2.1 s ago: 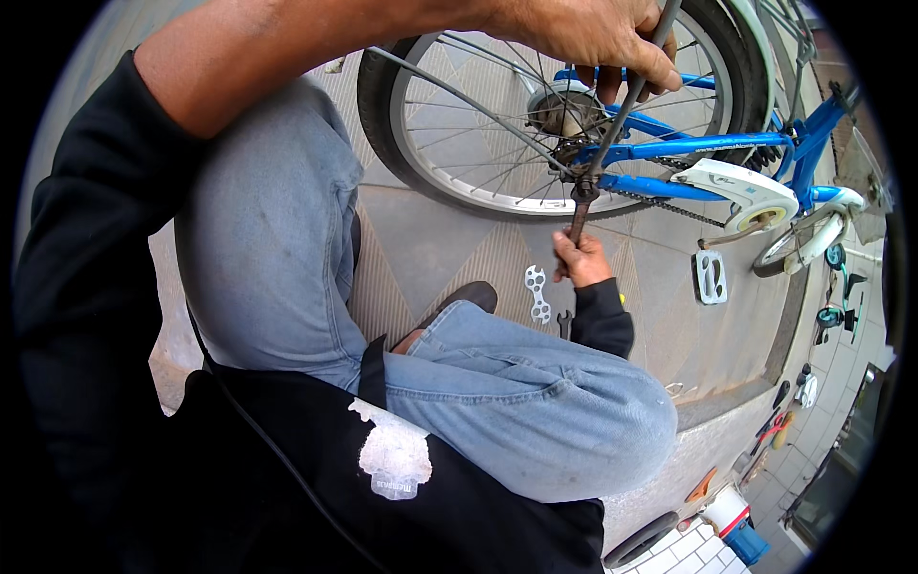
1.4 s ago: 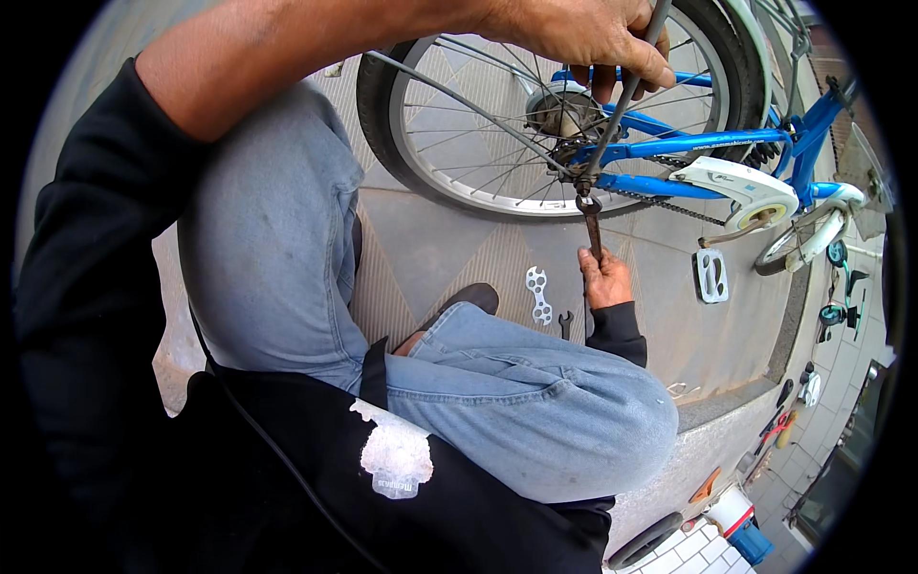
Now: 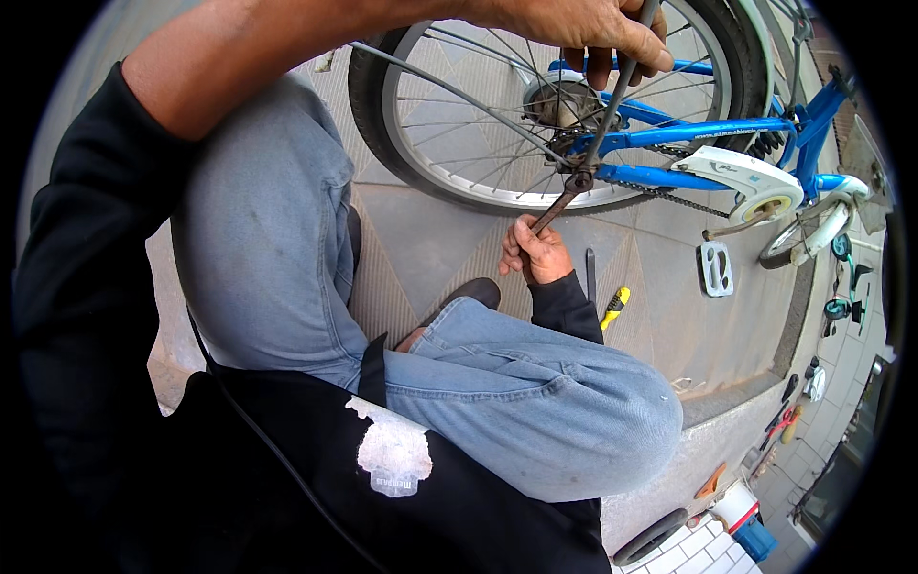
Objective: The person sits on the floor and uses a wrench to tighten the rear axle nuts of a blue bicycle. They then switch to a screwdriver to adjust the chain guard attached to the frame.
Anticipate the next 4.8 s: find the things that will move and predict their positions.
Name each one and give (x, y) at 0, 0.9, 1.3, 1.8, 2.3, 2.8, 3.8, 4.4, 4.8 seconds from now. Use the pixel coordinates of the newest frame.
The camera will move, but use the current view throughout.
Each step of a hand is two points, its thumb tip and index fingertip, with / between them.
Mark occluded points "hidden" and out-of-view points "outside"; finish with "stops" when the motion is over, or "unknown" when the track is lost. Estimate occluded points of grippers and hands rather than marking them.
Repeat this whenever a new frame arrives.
rusty open-end wrench: (556, 207) (606, 223) (612, 208) (600, 207) (558, 207) (570, 226) (599, 210) (555, 204) (542, 230)
right hand: (520, 223)/(513, 237) (600, 249)/(604, 261) (622, 227)/(633, 244) (598, 224)/(595, 238) (536, 220)/(512, 231) (556, 248)/(551, 260) (593, 226)/(591, 239) (524, 217)/(504, 227) (530, 249)/(523, 257)

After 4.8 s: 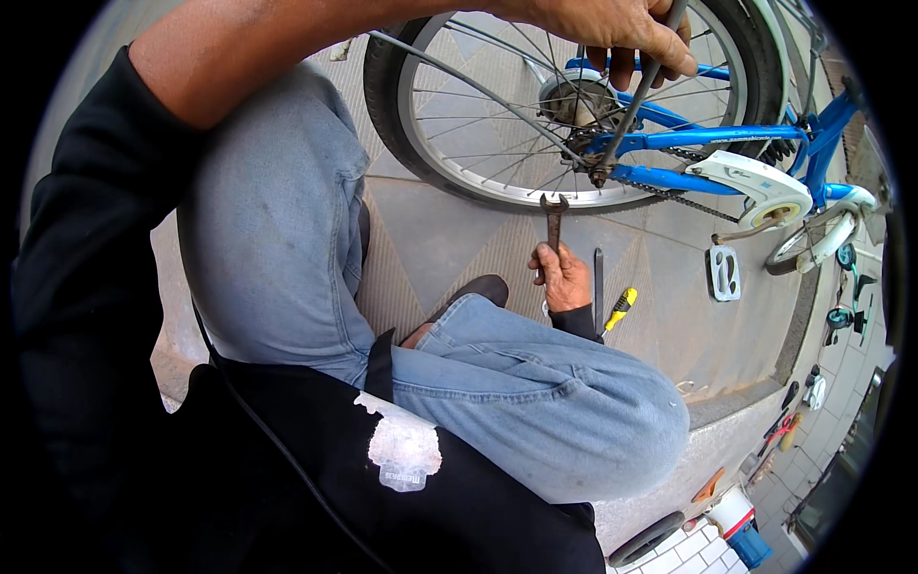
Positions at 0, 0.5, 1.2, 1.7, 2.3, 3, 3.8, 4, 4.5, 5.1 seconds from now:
rusty open-end wrench: (554, 230) (627, 227) (634, 214) (624, 209) (586, 204) (578, 240) (614, 229) (611, 219) (618, 209) (569, 202)
right hand: (541, 248)/(533, 256) (628, 254)/(626, 266) (638, 236)/(645, 248) (626, 225)/(630, 236) (563, 221)/(552, 227) (558, 252)/(550, 259) (604, 253)/(604, 270) (601, 243)/(603, 261) (620, 227)/(621, 245) (552, 212)/(519, 228)

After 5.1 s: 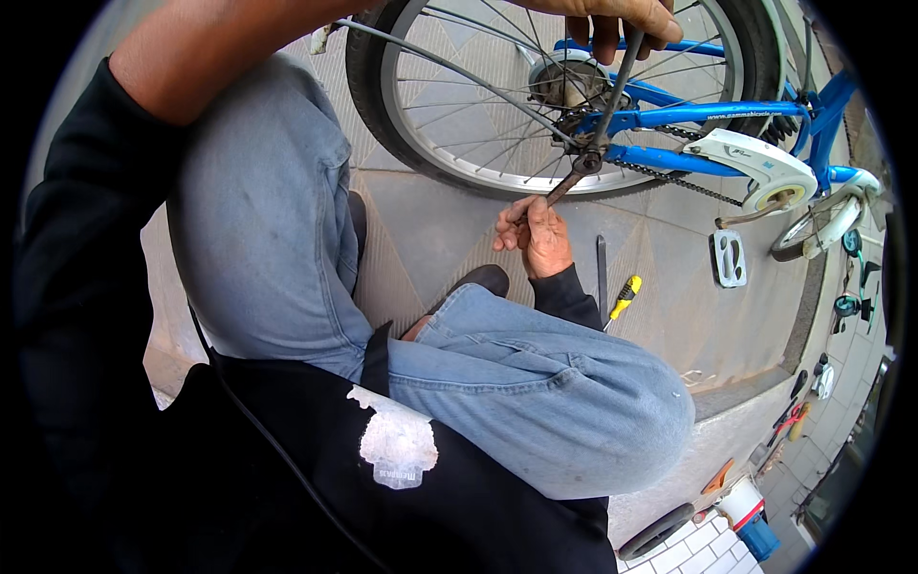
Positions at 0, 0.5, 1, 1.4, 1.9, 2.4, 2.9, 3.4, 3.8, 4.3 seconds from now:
rusty open-end wrench: (564, 188) (597, 214) (623, 196) (608, 193) (573, 187) (581, 201) (601, 209) (634, 187) (620, 192) (611, 209)
left hand: (687, 39)/(646, 46) (684, 41)/(640, 48) (685, 44)/(644, 51) (677, 40)/(641, 48) (680, 38)/(643, 48) (681, 47)/(643, 51) (674, 37)/(633, 43) (680, 41)/(634, 47) (681, 41)/(642, 48) (687, 60)/(657, 68)
right hand: (546, 198)/(514, 216) (582, 233)/(576, 249) (625, 218)/(639, 233) (601, 213)/(603, 228) (554, 199)/(536, 213) (562, 216)/(548, 231) (595, 231)/(594, 246) (642, 202)/(659, 211) (620, 207)/(622, 223) (606, 228)/(596, 244)

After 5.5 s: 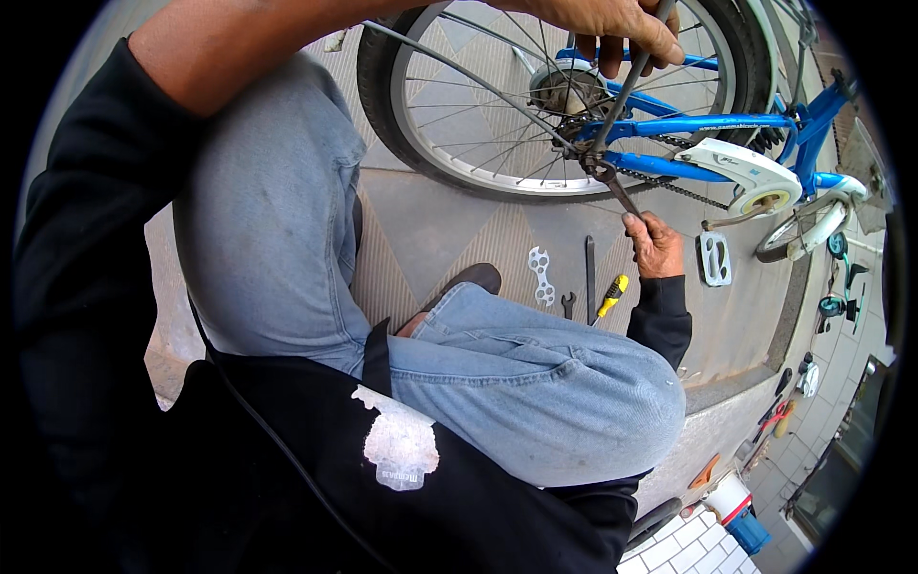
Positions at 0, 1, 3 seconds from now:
right hand: (624, 217)/(631, 234) (633, 200)/(644, 210) (623, 203)/(628, 213)

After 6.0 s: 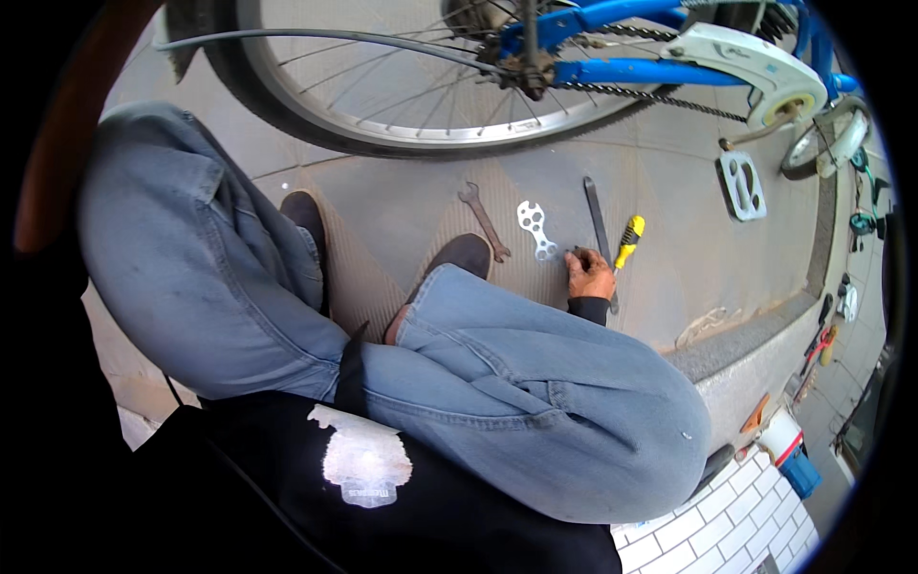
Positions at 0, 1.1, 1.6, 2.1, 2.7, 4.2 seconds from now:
flat silver multi-hole wrench: (538, 231) (539, 231) (539, 243) (529, 230) (499, 124) (506, 119)
right hand: (569, 256)/(576, 254) (540, 254)/(555, 243) (542, 258)/(554, 248) (529, 242)/(539, 245) (497, 145)/(499, 127) (495, 133)/(520, 139)

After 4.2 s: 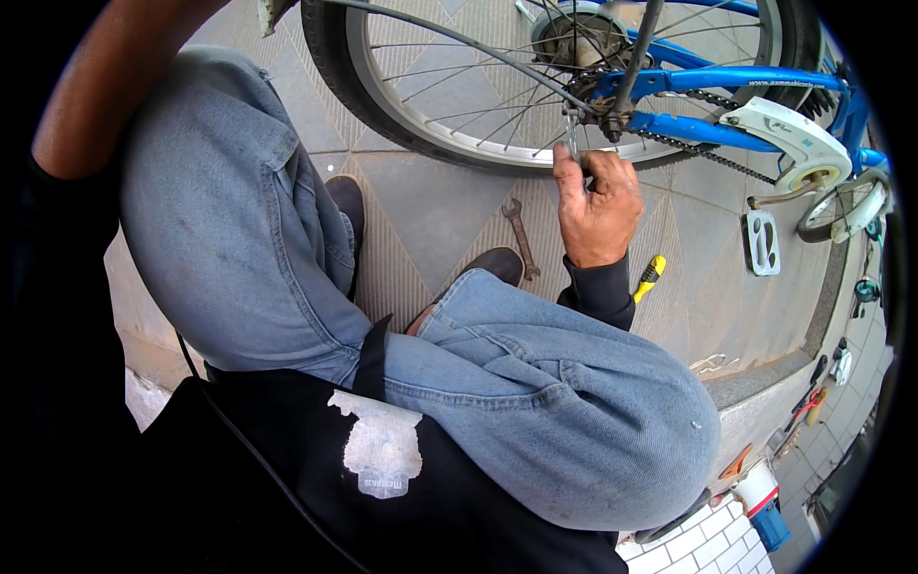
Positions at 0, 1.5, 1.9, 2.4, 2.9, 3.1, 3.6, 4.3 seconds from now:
flat silver multi-hole wrench: (574, 151) (563, 168) (584, 163) (591, 163) (591, 176) (590, 173) (588, 173) (583, 169)
right hand: (555, 159)/(574, 168) (543, 185)/(562, 183) (572, 182)/(586, 179) (588, 175)/(591, 159) (608, 168)/(579, 179) (608, 169)/(575, 165) (605, 157)/(565, 160) (601, 160)/(571, 170)

